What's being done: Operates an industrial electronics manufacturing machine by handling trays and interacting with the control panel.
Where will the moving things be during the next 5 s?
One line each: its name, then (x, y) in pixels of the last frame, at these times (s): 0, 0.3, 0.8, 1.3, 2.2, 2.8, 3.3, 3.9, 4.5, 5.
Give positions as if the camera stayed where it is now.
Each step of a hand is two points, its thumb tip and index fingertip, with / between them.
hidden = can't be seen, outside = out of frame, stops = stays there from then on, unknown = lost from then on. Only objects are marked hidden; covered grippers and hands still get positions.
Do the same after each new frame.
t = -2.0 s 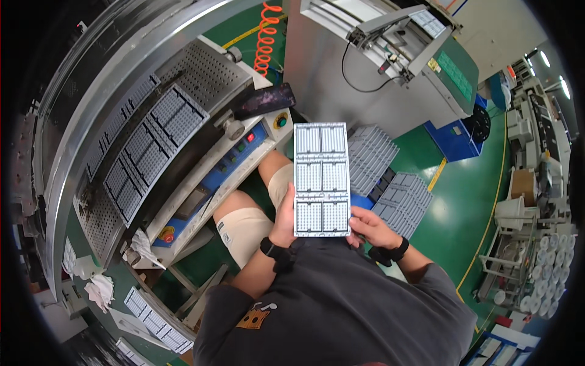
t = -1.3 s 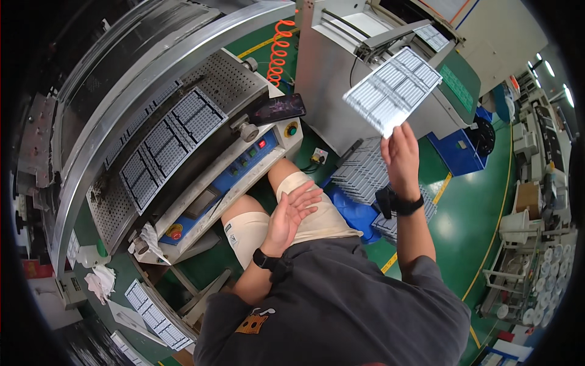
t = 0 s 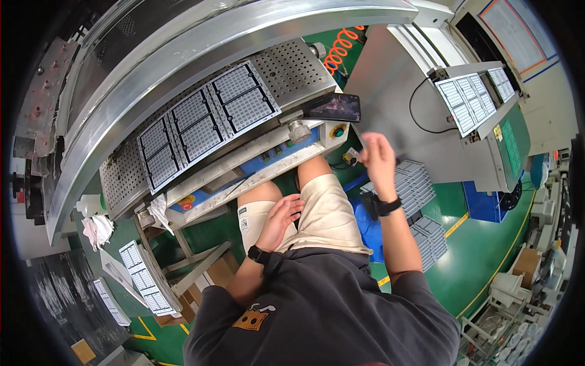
white printed circuit panel: (201, 125) (201, 125) (201, 125) (201, 125) (204, 141) (272, 200) (315, 226) (394, 242) (409, 214) hidden
left hand: (287, 202)/(298, 196) (292, 205)/(300, 203) (293, 206)/(300, 203) (258, 198)/(257, 181) (188, 183)/(194, 171) (279, 241)/(277, 224) (249, 228)/(276, 214) (332, 219)/(342, 216) (311, 211)/(317, 206) (312, 213)/(316, 209)
right hand: (374, 137)/(367, 135) (345, 133)/(342, 105) (347, 133)/(344, 107) (312, 200)/(306, 197) (313, 198)/(307, 196) (324, 219)/(311, 212) (371, 217)/(350, 211) (405, 250)/(394, 260) (406, 215)/(397, 221) (403, 214)/(403, 215)

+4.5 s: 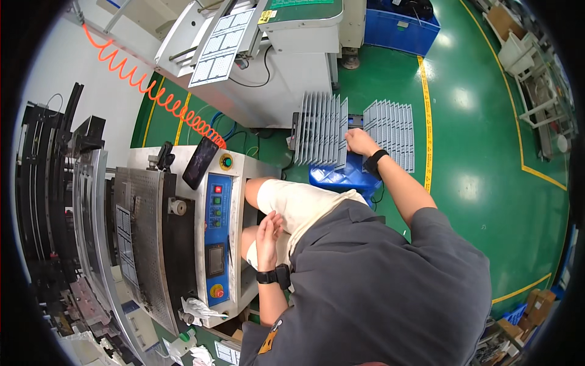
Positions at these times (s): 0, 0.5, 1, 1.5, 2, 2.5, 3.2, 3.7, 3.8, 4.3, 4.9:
right hand: (346, 133)/(349, 144) (345, 135)/(349, 135) (280, 203)/(280, 205) (263, 195)/(264, 197) (225, 162)/(205, 154) (226, 158)/(209, 150) (214, 166)/(201, 147) (212, 168)/(200, 153) (211, 169)/(201, 157) (226, 185)/(222, 181) (265, 219)/(267, 223)

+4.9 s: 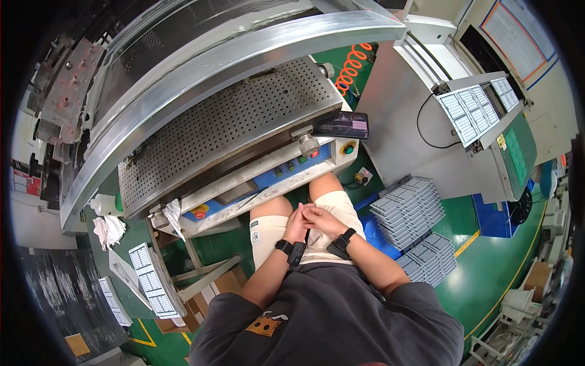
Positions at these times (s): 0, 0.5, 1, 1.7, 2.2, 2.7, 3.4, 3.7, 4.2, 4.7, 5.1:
white printed circuit panel: hidden hidden (198, 86) (199, 93) (197, 138) (201, 143) stops
white printed circuit panel: (151, 282) (151, 282) (151, 282) (152, 282) (161, 280) (183, 295) (236, 268) (245, 271) (243, 215) (200, 83) (207, 80)
thin white separator sheet: hidden hidden hidden hidden hidden (208, 288) outside hidden hidden hidden hidden
left hand: (299, 203)/(312, 207) (309, 205)/(318, 211) (274, 222)/(291, 228) (167, 302)/(164, 311) (182, 317)/(183, 315) (193, 330)/(186, 322) outside (194, 337)/(193, 325) (192, 258)/(196, 247) (143, 126)/(141, 121) (145, 122)/(143, 120)
right hand: (306, 210)/(300, 213) (308, 213)/(301, 214) (216, 95)/(210, 57) (246, 119)/(215, 59) (240, 146)/(207, 95) (262, 278)/(240, 254) (241, 250)/(242, 248) (258, 243)/(259, 240) (317, 204)/(307, 180) (242, 66)/(263, 64) (248, 64)/(274, 61)

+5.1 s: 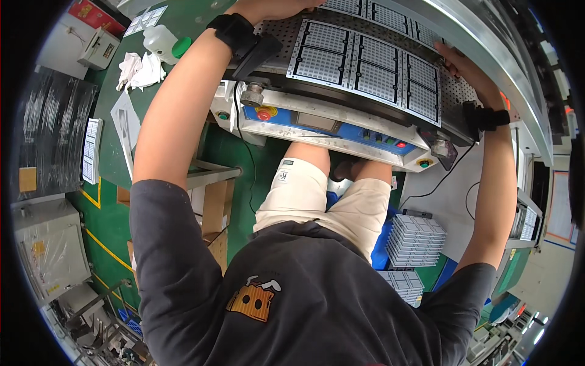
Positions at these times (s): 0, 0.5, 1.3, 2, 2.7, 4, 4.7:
white printed circuit panel: (375, 69) (375, 69) (375, 69) (375, 69) (353, 113) (373, 205) (370, 203)
left hand: outside outside outside (322, 100)/(334, 85) (319, 125)/(326, 109) (344, 231)/(354, 219) (342, 229)/(352, 215)
right hand: (436, 46)/(448, 63) (439, 50)/(447, 57) (454, 57)/(455, 63) (400, 163)/(423, 162) (428, 165)/(437, 151) (428, 162)/(436, 148) (435, 167)/(443, 156)

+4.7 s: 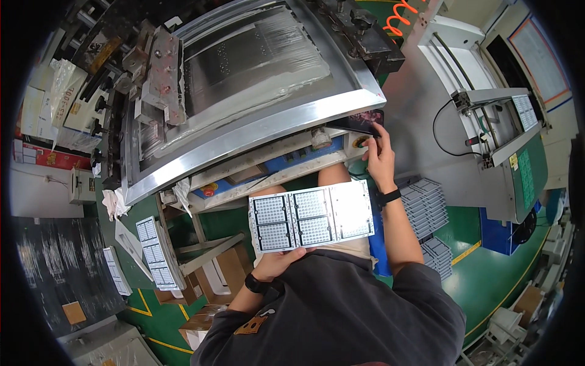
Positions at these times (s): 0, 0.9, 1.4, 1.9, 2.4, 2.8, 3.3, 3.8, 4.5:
right hand: (369, 141)/(372, 124) (361, 140)/(363, 121) (371, 137)/(376, 121) (370, 136)/(378, 119) (388, 126)/(375, 128) (365, 143)/(359, 143) (355, 145)/(352, 140) (369, 140)/(367, 131) (369, 139)/(367, 131)

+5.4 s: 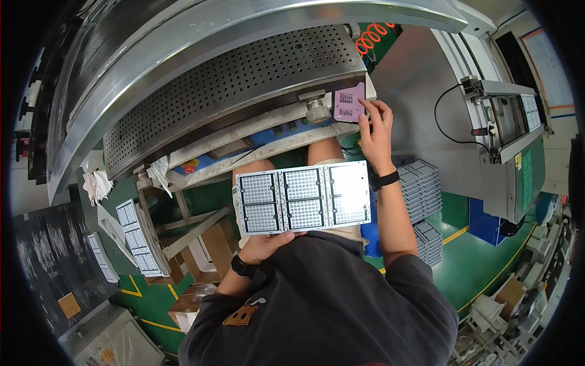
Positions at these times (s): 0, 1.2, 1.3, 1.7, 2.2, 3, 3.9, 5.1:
right hand: (363, 116)/(363, 100) (340, 112)/(345, 93) (340, 110)/(346, 91) (367, 106)/(368, 90) (371, 104)/(369, 89) (367, 98)/(361, 84) (372, 88)/(363, 77) (359, 113)/(372, 87)

